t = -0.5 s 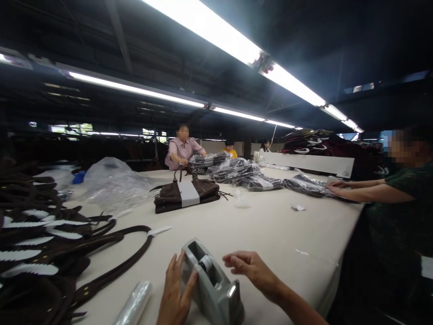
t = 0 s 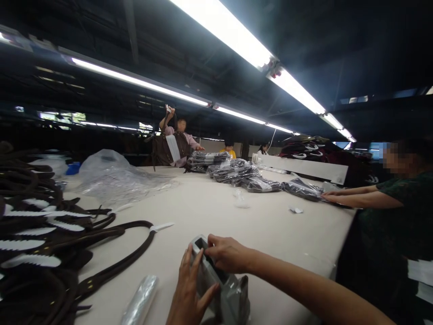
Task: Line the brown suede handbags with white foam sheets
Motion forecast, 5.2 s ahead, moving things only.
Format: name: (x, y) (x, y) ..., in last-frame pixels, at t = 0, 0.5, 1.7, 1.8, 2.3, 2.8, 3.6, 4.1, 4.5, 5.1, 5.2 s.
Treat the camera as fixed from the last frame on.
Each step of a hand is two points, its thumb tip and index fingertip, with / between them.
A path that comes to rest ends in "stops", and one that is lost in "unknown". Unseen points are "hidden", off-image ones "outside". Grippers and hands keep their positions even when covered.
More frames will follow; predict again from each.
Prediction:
grey tape dispenser: (218, 284) (218, 280) (225, 265) stops
empty white tape core: (214, 245) (212, 230) (165, 257) (167, 259) (168, 256) (164, 261) (169, 258) (170, 255) stops
black tape spindle: hidden (209, 231) (164, 261) (165, 264) (167, 261) (163, 267) (166, 264) (166, 260) (163, 261) (173, 259) (174, 258)
left hand: (209, 279)/(201, 252) (206, 274)/(201, 252) (164, 256)/(167, 254) (165, 257)/(167, 254) (171, 258)/(169, 252) (166, 264)/(166, 256) (171, 261)/(170, 255) (166, 256)/(167, 252) (161, 257)/(166, 251) (167, 255)/(168, 248) (167, 257)/(169, 249)
right hand: (219, 263)/(208, 262) (208, 243)/(205, 230) (164, 265)/(159, 256) (163, 266)/(158, 260) (165, 262)/(163, 254) (160, 276)/(157, 260) (168, 270)/(165, 256) (166, 265)/(168, 260) (167, 265)/(169, 262) (170, 265)/(172, 245) (169, 267)/(169, 248)

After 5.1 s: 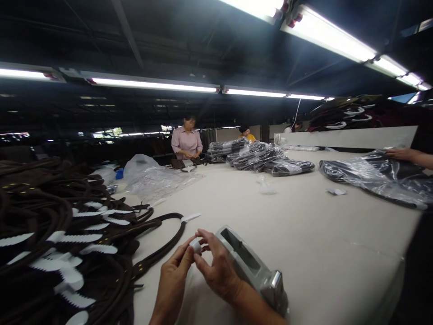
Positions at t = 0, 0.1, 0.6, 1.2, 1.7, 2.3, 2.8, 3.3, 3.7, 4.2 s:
empty white tape core: (196, 245) (194, 246) (196, 248) (197, 247) (200, 251) (203, 255) (200, 244) (200, 246) (205, 255) (201, 259)
black tape spindle: (199, 250) (200, 249) (200, 248) (191, 250) (190, 255) (197, 251) (196, 246) (195, 249) (193, 253) (195, 253)
left hand: (193, 247)/(195, 238) (193, 248)/(195, 240) (192, 246)/(195, 241) (195, 253)/(192, 244) (186, 250)/(190, 257) (188, 244)/(196, 240) (198, 249)/(195, 247) (197, 247)/(195, 253) (189, 250)/(191, 259) (187, 250)/(189, 259)
right hand: (196, 256)/(196, 238) (196, 257)/(192, 240) (192, 259)/(195, 244) (198, 246)/(199, 251) (193, 252)/(197, 253) (188, 256)/(190, 256) (198, 243)/(192, 251) (198, 244)/(193, 254) (195, 246)/(191, 258) (192, 263)/(187, 248)

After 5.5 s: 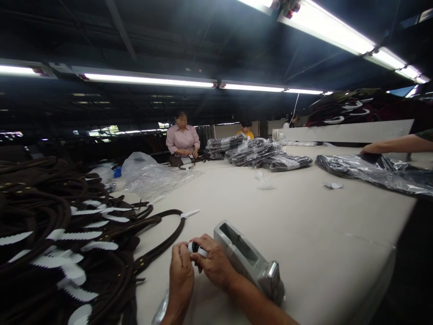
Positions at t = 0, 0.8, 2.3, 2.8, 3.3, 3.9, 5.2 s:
black tape spindle: (194, 246) hidden (208, 264) (126, 263) (140, 265) hidden hidden
plastic-wrapped stack of clear tape rolls: (161, 309) (161, 309) (161, 309) (161, 309) (176, 268) (193, 262) (177, 240)
left hand: (186, 242)/(189, 246) (184, 246)/(186, 256) (213, 256)/(207, 263) (122, 255)/(132, 253) (139, 247)/(143, 249) (192, 268)/(195, 277) (178, 251)/(171, 236)

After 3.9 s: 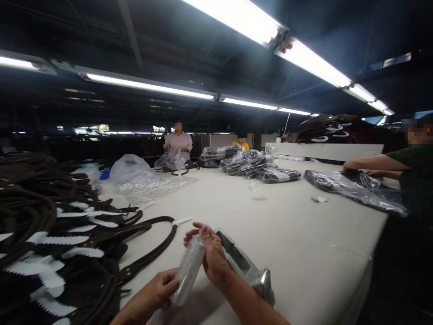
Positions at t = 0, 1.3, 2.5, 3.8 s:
plastic-wrapped stack of clear tape rolls: (189, 269) (173, 245) (178, 256) (173, 253)
left hand: (187, 276)/(188, 287) (172, 258)/(165, 243) (165, 251)/(163, 260) (154, 252)/(153, 256)
right hand: (207, 226)/(194, 226) (196, 238)/(193, 237) (200, 236)/(197, 241) (205, 229)/(205, 237)

